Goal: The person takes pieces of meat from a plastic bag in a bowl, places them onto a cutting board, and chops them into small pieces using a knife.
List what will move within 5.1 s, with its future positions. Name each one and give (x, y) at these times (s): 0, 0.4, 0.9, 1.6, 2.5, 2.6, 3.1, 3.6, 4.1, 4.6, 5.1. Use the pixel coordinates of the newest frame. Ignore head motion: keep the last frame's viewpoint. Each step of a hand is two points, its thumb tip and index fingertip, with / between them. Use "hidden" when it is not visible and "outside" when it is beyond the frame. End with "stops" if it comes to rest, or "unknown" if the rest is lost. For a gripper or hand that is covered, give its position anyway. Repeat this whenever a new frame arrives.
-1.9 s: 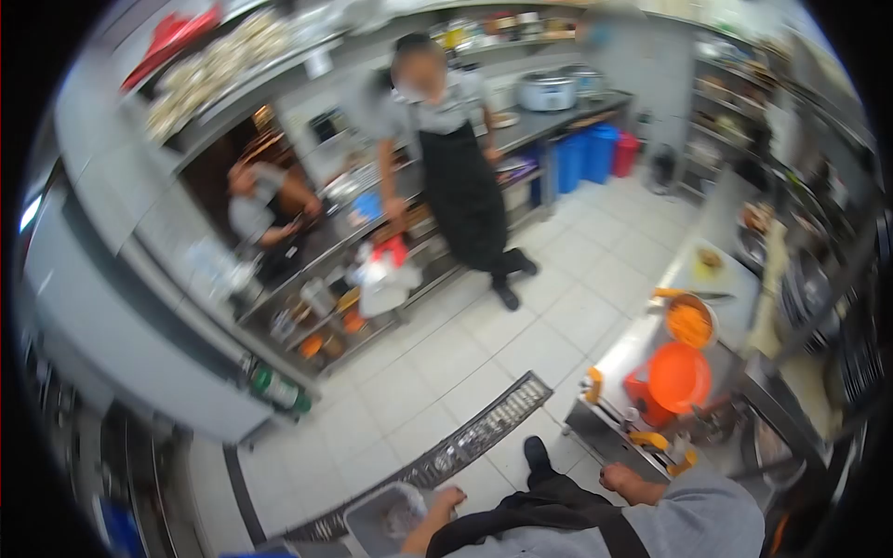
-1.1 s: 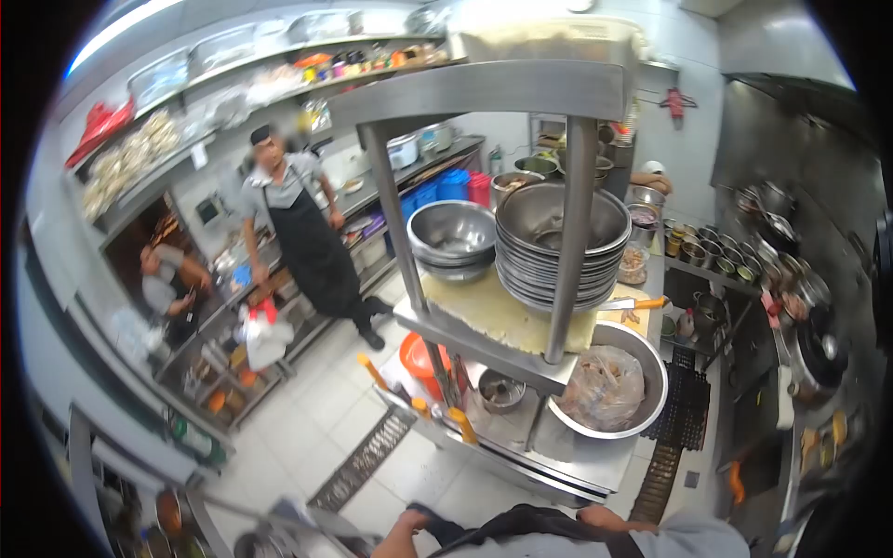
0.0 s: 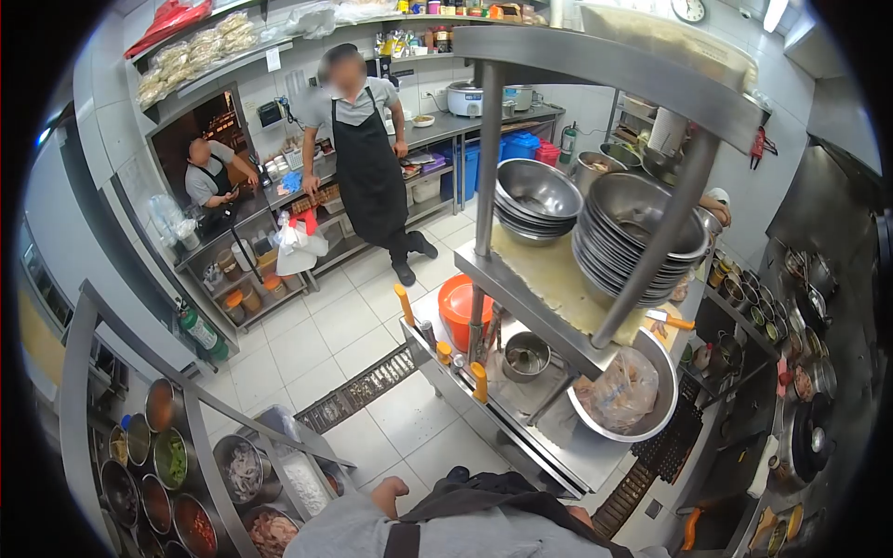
left hand: (406, 491)/(401, 493) (400, 452)/(395, 453) stops
right hand: (558, 516)/(558, 516) (527, 497)/(529, 497) (542, 493)/(544, 495) stops

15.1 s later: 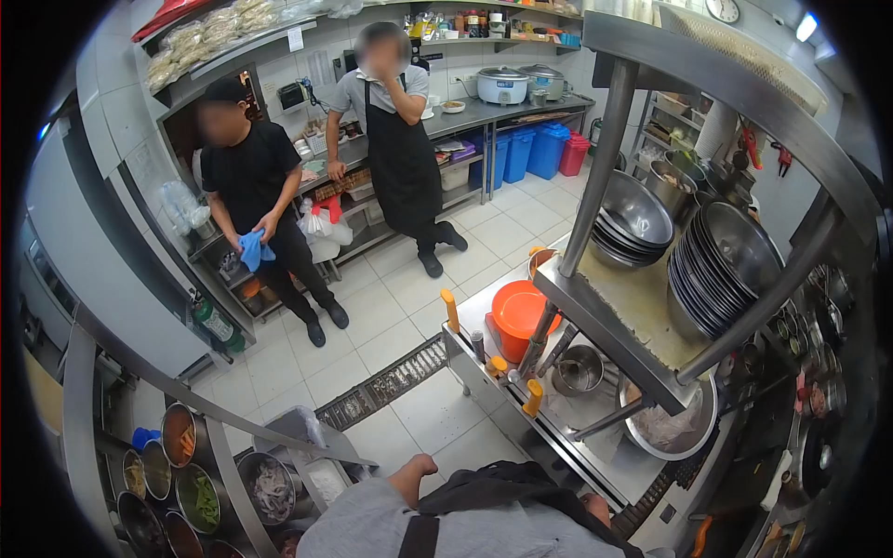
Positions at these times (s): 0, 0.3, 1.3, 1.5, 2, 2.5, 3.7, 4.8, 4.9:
left hand: (433, 471)/(428, 473) (430, 468)/(426, 470) (427, 469)/(424, 471) (425, 470)/(422, 472) (427, 469)/(422, 471) (427, 469)/(422, 472) (449, 462)/(442, 461) (615, 528)/(616, 522) (645, 523)/(644, 515)
right hand: (580, 501)/(580, 502) (580, 501)/(580, 502) (578, 500)/(578, 501) (577, 500)/(577, 501) (575, 500)/(576, 500) (574, 497)/(575, 498) (590, 471)/(583, 471) unknown

